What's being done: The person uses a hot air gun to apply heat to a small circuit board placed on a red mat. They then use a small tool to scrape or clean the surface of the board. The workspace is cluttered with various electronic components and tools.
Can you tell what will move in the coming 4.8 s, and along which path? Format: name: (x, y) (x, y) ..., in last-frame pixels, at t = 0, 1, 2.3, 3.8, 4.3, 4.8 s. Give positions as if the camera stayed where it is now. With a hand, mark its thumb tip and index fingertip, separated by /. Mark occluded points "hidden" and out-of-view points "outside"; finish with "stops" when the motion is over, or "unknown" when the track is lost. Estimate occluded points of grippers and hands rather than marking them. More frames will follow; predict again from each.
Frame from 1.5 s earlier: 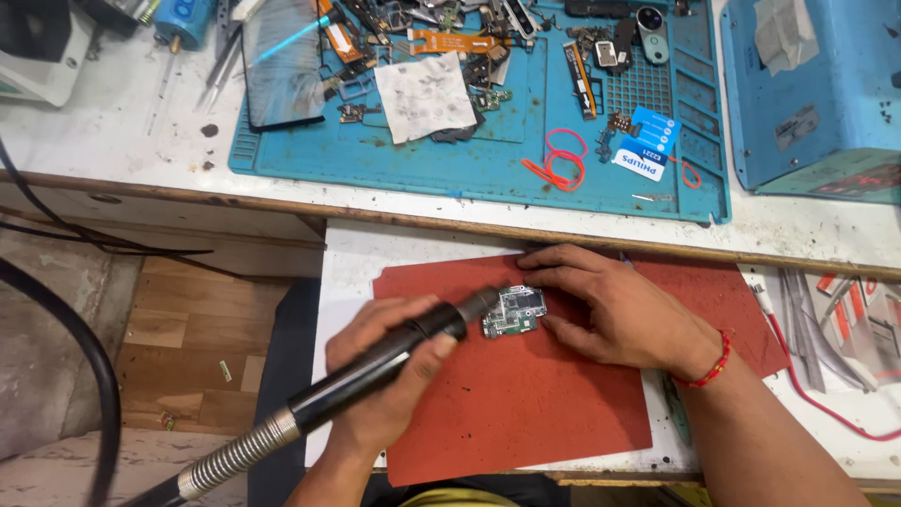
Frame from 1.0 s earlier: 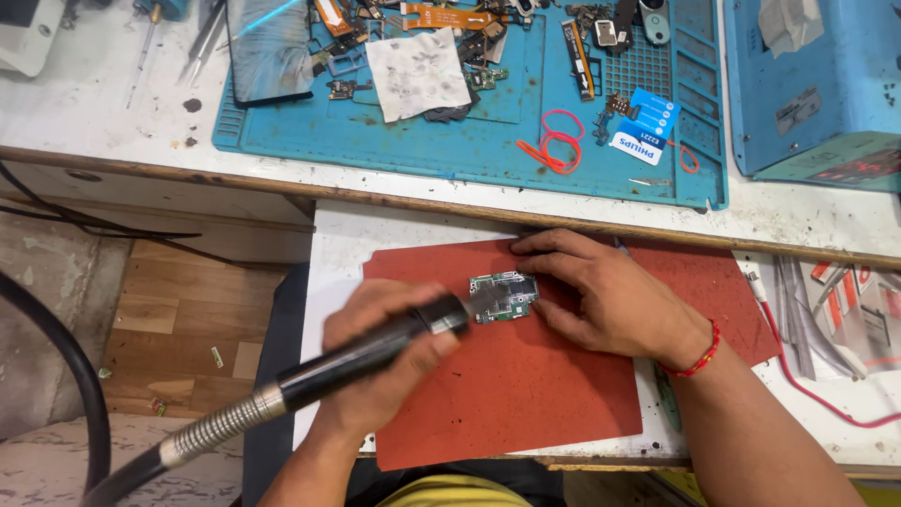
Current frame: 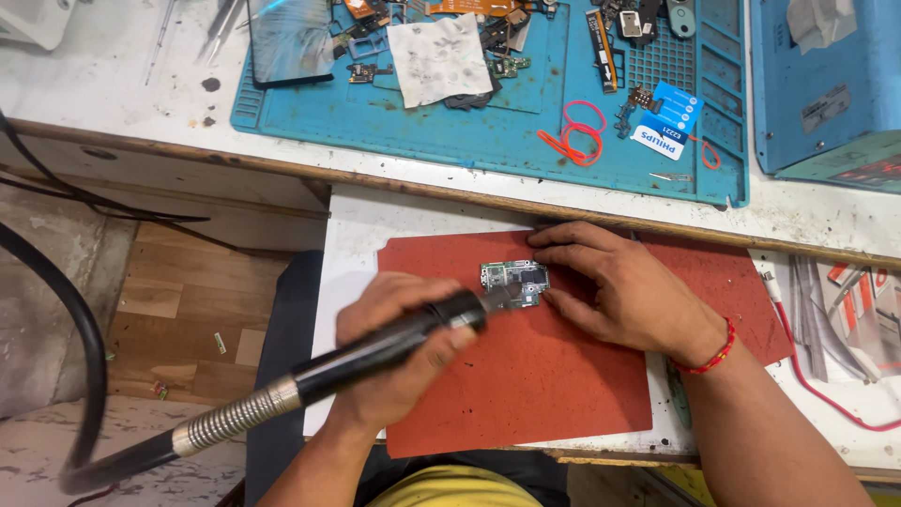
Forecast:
black hot air gun: (366, 358) (386, 333) (368, 317) (338, 328) (349, 343) (350, 345)
small green circuit board: (514, 284) (514, 284) (514, 284) (514, 284) (499, 307) (502, 309)
bunch of red bands: (576, 135) (557, 128) (595, 33) stops
left hand: (470, 335)/(456, 291) (477, 302)/(459, 275) (458, 297)/(457, 288) (435, 306)/(433, 277) (448, 326)/(437, 287) (444, 324)/(430, 287)
right hand: (551, 296)/(536, 257) (558, 150)/(564, 123) (608, 162)/(602, 130) (536, 304)/(529, 271) (538, 314)/(528, 275) (540, 314)/(528, 280)

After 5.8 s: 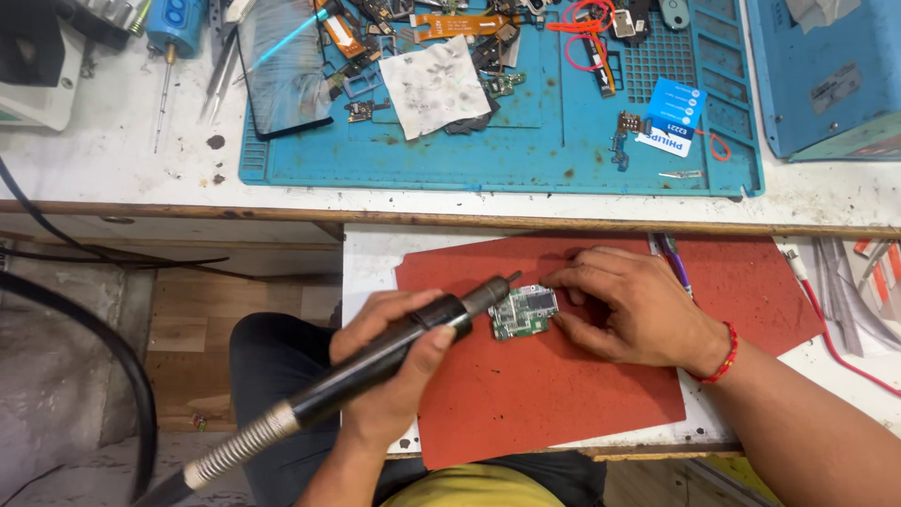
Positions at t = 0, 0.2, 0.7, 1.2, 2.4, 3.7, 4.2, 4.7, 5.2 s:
black hot air gun: (360, 373) (344, 370) (368, 383) (366, 385) (390, 393) (430, 303) (415, 349) (366, 372) (389, 394)
left hand: (448, 332)/(434, 297) (436, 341)/(425, 306) (470, 371)/(461, 328) (457, 354)/(447, 316) (481, 370)/(471, 333) (477, 301)/(468, 272) (471, 343)/(470, 312) (469, 353)/(456, 312) (484, 381)/(467, 332)
right hand: (564, 318)/(549, 283) (562, 309)/(548, 277) (560, 317)/(543, 277) (562, 316)/(543, 283) (562, 314)/(549, 281) (555, 280)/(545, 250) (559, 290)/(547, 259) (567, 316)/(554, 285) (574, 324)/(559, 293)

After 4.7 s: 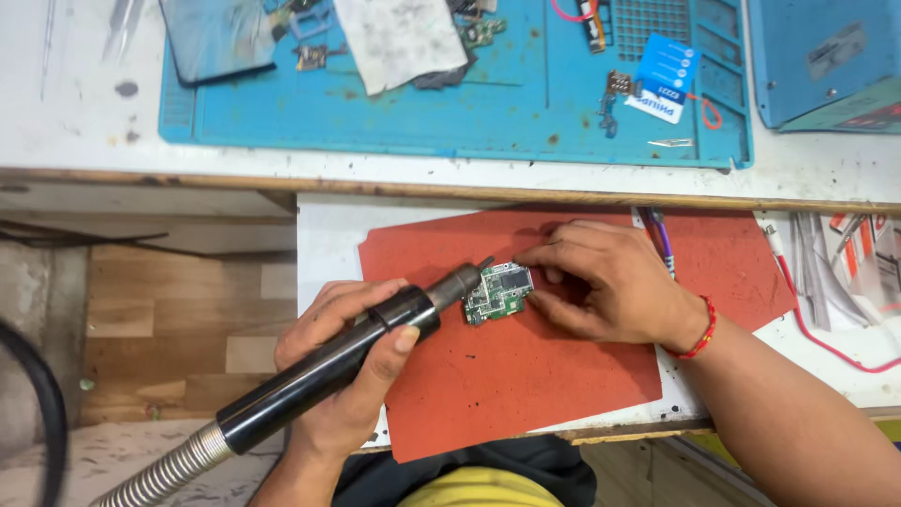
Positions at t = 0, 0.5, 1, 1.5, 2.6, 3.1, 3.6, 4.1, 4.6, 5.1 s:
black hot air gun: (307, 380) (336, 403) (347, 416) (312, 384) (308, 373) (306, 380) (311, 374) (338, 383) (310, 378) (298, 385)
left hand: (430, 351)/(414, 302) (448, 381)/(428, 324) (452, 375)/(431, 311) (428, 371)/(415, 308) (425, 346)/(405, 290) (422, 364)/(411, 302) (427, 359)/(414, 295) (441, 373)/(424, 305) (424, 344)/(401, 288) (420, 355)/(397, 303)
right hand: (540, 297)/(526, 263) (548, 306)/(531, 272) (545, 307)/(530, 271) (549, 303)/(536, 267) (547, 301)/(528, 250) (787, 283)/(859, 190) (543, 305)/(521, 259) (534, 313)/(519, 260) (540, 310)/(520, 266) (540, 313)/(523, 271)

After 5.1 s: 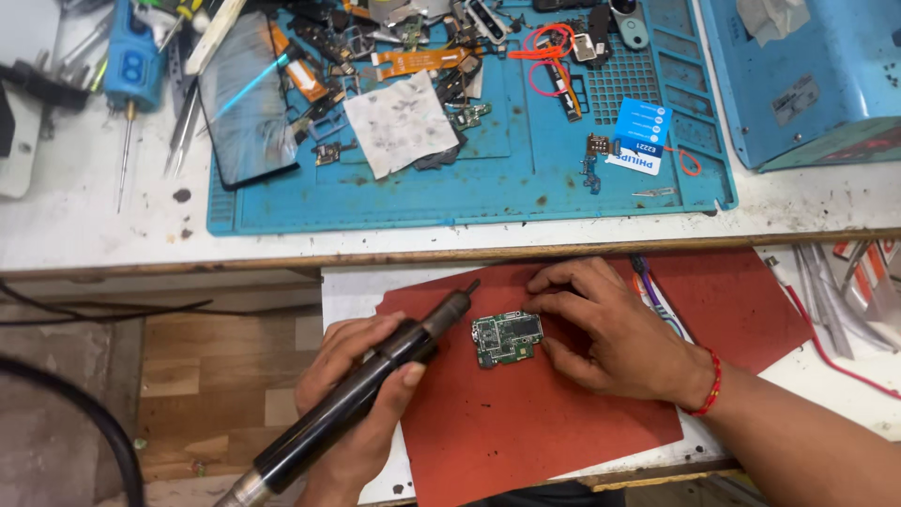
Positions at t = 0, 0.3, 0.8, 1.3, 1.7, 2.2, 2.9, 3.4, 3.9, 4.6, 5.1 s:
black hot air gun: (331, 417) (323, 419) (352, 423) (356, 424) (329, 404) (309, 418) (301, 420) (299, 426) (319, 437) (312, 425) (307, 414)
left hand: (437, 387)/(415, 340) (431, 399)/(420, 349) (444, 399)/(430, 346) (444, 388)/(424, 348) (423, 380)/(420, 348) (407, 392)/(403, 356) (412, 414)/(405, 366) (403, 411)/(403, 364) (422, 412)/(413, 370) (401, 389)/(394, 352) (410, 400)/(403, 358)
right hand: (550, 346)/(530, 308) (542, 336)/(528, 295) (544, 338)/(527, 300) (538, 340)/(518, 303) (531, 354)/(514, 309) (523, 375)/(515, 330) (523, 368)/(519, 325) (525, 370)/(525, 329) (520, 370)/(522, 333) (525, 359)/(531, 323) (519, 377)/(513, 319)

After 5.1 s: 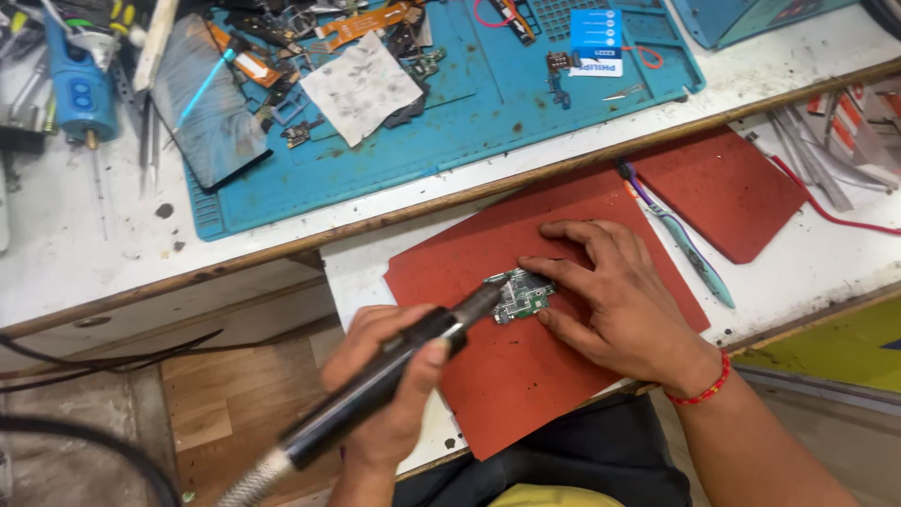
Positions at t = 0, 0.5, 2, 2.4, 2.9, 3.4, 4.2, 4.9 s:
black hot air gun: (358, 399) (365, 406) (361, 400) (360, 396) (342, 422) (334, 408) (356, 416) (338, 432)
small green circuit board: (520, 294) (509, 299) (509, 299) (506, 296) (488, 293) (488, 293) (488, 293) (482, 289)
left hand: (451, 359)/(433, 325) (461, 362)/(437, 322) (457, 359)/(439, 316) (460, 365)/(440, 325) (434, 368)/(410, 327) (434, 372)/(410, 326) (439, 365)/(415, 325) (417, 363)/(393, 328)
right hand: (546, 316)/(526, 262) (549, 312)/(528, 262) (537, 305)/(526, 266) (544, 295)/(526, 249) (534, 311)/(525, 258) (534, 304)/(523, 252) (528, 307)/(517, 268) (520, 278)/(486, 249)

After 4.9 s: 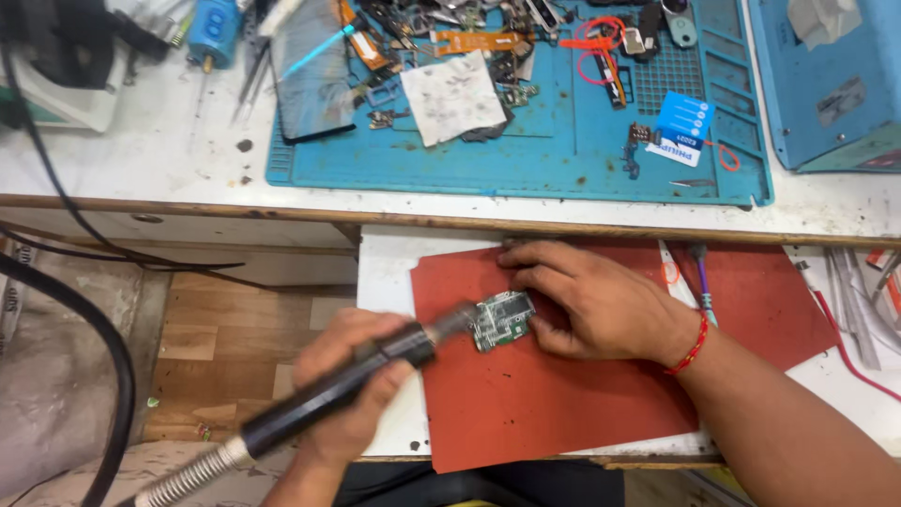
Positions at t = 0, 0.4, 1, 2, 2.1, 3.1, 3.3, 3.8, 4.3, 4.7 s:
black hot air gun: (321, 399) (348, 421) (353, 413) (358, 409) (354, 416) (343, 409) (336, 402) (352, 413) (351, 407) (352, 414)
small green circuit board: (501, 320) (504, 313) (496, 313) (496, 313) (499, 309) (496, 294) (501, 297) (497, 297) (497, 305) (498, 306)
left hand: (415, 364)/(404, 323) (437, 374)/(418, 332) (449, 386)/(427, 333) (442, 364)/(419, 322) (435, 372)/(414, 326) (426, 360)/(416, 331) (427, 366)/(419, 335) (437, 370)/(422, 332) (437, 363)/(416, 321) (437, 372)/(422, 335)
right hand: (538, 321)/(517, 282) (543, 321)/(522, 282) (536, 323)/(517, 278) (539, 328)/(527, 289) (542, 327)/(538, 291) (538, 326)/(492, 256) (532, 330)/(496, 252) (535, 329)/(496, 249) (534, 333)/(494, 260) (535, 334)/(497, 262)

